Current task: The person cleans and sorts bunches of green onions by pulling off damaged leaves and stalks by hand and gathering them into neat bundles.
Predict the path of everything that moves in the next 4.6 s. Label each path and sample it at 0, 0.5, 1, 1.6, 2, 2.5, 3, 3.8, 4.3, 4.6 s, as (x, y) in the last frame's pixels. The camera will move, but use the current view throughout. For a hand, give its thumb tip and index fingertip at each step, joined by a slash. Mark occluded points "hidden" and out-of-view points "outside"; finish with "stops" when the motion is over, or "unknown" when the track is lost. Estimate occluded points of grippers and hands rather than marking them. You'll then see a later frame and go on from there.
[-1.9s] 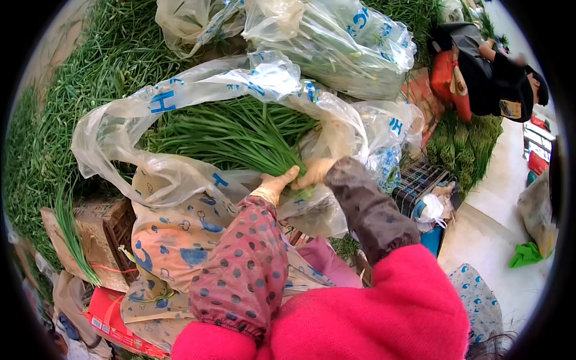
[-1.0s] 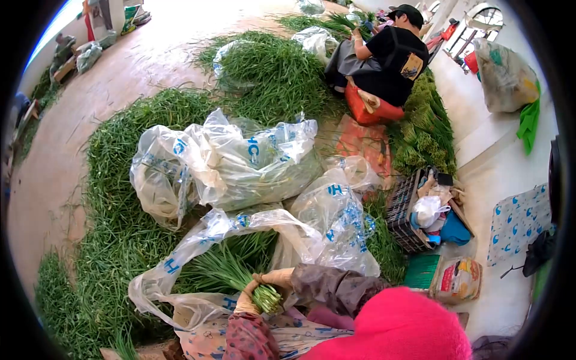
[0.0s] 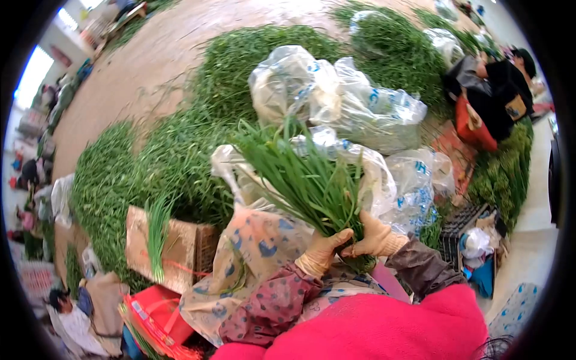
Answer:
bunch of green onions: (320, 193) (149, 194) (109, 256) (117, 258) (130, 236) (113, 255) (114, 246) (201, 314) (177, 306) (195, 298)
left hand: (348, 229)/(346, 215) (208, 227)/(194, 199) (146, 257)/(127, 243) (140, 257)/(130, 245) (158, 288)/(146, 284) (167, 277)/(165, 276) (220, 296)/(219, 292) (189, 302)/(205, 283) (199, 323)/(205, 303) (226, 328)/(213, 311)
right hand: (345, 250)/(349, 201) (186, 241)/(176, 183) (136, 262)/(123, 240) (130, 271)/(120, 254) (128, 247)/(128, 234) (111, 267)/(104, 254) (81, 223)/(84, 218) (214, 337)/(194, 336) (218, 315)/(211, 303) (209, 263)/(186, 276)

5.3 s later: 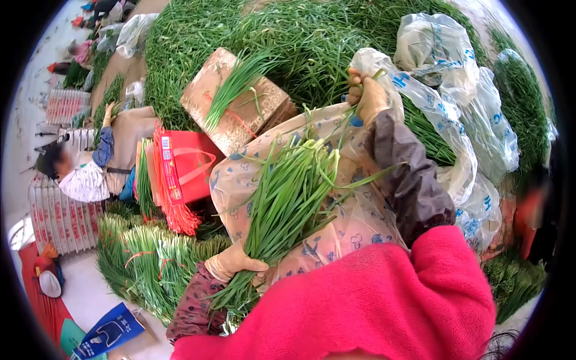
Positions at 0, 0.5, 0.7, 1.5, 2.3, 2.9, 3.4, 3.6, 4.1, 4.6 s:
bunch of green onions: (281, 205) (277, 212) (277, 208) (269, 204) (280, 239) (274, 213) (253, 195) (247, 194) (244, 193) (243, 192)
left hand: (268, 268)/(276, 237) (267, 269)/(274, 240) (271, 262)/(272, 237) (275, 256)/(274, 234) (257, 272)/(257, 241) (251, 258)/(261, 227) (246, 250)/(260, 228) (243, 249)/(257, 230) (243, 247)/(257, 233) (242, 245)/(257, 227)
right hand: (360, 74)/(351, 70) (289, 165)/(293, 147) (290, 131)/(295, 127) (303, 167)/(307, 157) (256, 238)/(254, 225) (307, 178)/(310, 173) (317, 86)/(318, 56) (289, 165)/(287, 117) (272, 169)/(276, 171) (272, 152)/(272, 147)

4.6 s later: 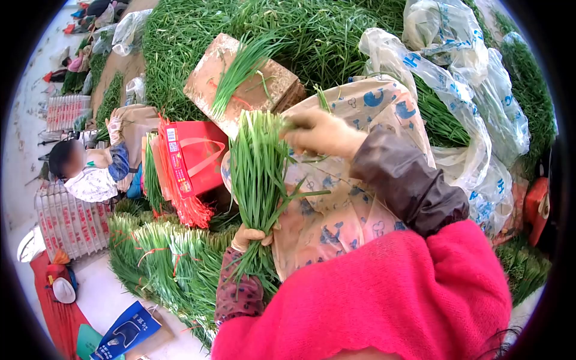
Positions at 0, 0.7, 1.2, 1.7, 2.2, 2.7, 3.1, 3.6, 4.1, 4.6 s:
bunch of green onions: (257, 180) (259, 179) (258, 179) (256, 178) (254, 180) (255, 177) (255, 176) (255, 176) (273, 172) (316, 180)
left hand: (260, 237)/(274, 216) (261, 236)/(278, 205) (262, 234)/(277, 210) (257, 233)/(273, 218) (258, 233)/(273, 216) (257, 234)/(275, 219) (258, 233)/(276, 214) (261, 233)/(276, 212) (282, 230)/(278, 200) (270, 269)/(275, 222)
right hand: (288, 135)/(287, 130) (304, 107)/(319, 101) (301, 92)/(293, 89) (297, 136)/(292, 101) (329, 127)/(325, 126) (277, 135)/(285, 140) (314, 134)/(306, 110) (322, 127)/(321, 125) (293, 111)/(281, 118) (304, 95)/(274, 112)

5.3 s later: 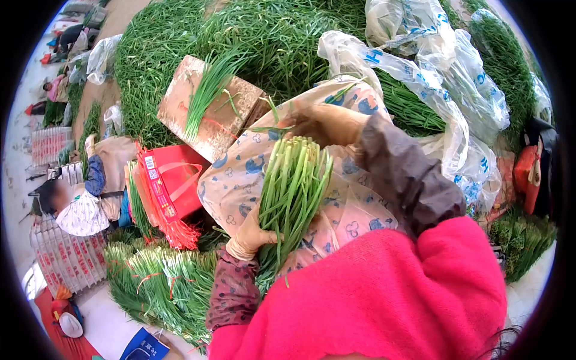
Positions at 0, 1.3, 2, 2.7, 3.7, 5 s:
bunch of green onions: (292, 196) (287, 202) (287, 201) (291, 198) (289, 211) (297, 191)
left hand: (285, 242)/(283, 197) (297, 238)/(277, 199) (302, 235)/(283, 197) (299, 237)/(285, 202) (298, 235)/(295, 205) (294, 231)/(285, 208)
right hand: (294, 106)/(281, 127) (298, 174)/(290, 160) (301, 174)/(292, 164) (313, 36)/(313, 26) (274, 222)/(267, 219) (276, 250)/(266, 243)

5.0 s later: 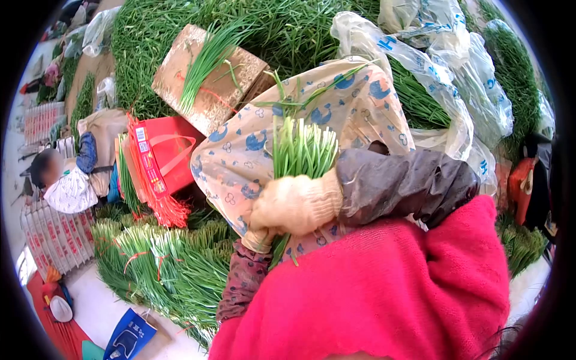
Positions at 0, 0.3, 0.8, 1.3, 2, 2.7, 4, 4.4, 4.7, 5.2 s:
bunch of green onions: (299, 171) (293, 215) (284, 179) (292, 181) (287, 182) (280, 185) (277, 179) (277, 180) (277, 181) (282, 183)
left hand: (293, 213)/(284, 187) (300, 213)/(292, 190) (285, 218)/(279, 191) (296, 213)/(287, 188) (287, 221)/(282, 203) (254, 220)/(271, 189) (268, 221)/(282, 191) (266, 221)/(277, 198) (265, 222)/(278, 195) (270, 218)/(283, 190)
right hand: (275, 234)/(264, 225) (212, 199)/(202, 188) (302, 138)/(305, 124) (302, 148)/(289, 127) (325, 15)/outside (277, 140)/(264, 115) (313, 153)/(313, 143) (311, 133)/(310, 119) outside (303, 150)/(289, 141)

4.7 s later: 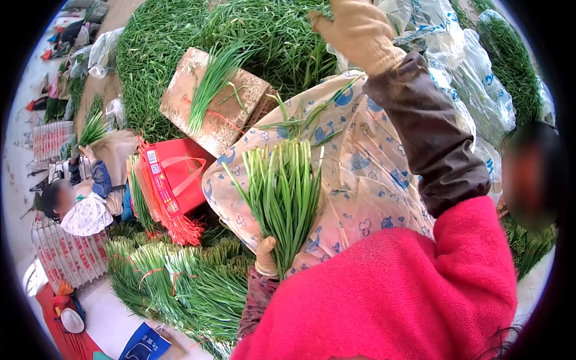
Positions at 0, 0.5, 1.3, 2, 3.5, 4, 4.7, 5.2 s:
bunch of green onions: (284, 200) (289, 201) (293, 197) (295, 195) (295, 193) (301, 191) (214, 34) (191, 172)
left hand: (273, 239)/(286, 213) (278, 235)/(290, 208) (290, 238)/(297, 211) (289, 238)/(299, 210) (305, 229)/(285, 194) (304, 223)/(281, 183) (222, 222)/(127, 161) (160, 113)/(96, 125)
right hand: (322, 13)/outside (306, 170)/(293, 161) (255, 148)/(256, 135) (289, 172)/(274, 157) (294, 169)/(267, 124) (282, 159)/(275, 140) (113, 6)/outside (51, 202)/(55, 169)

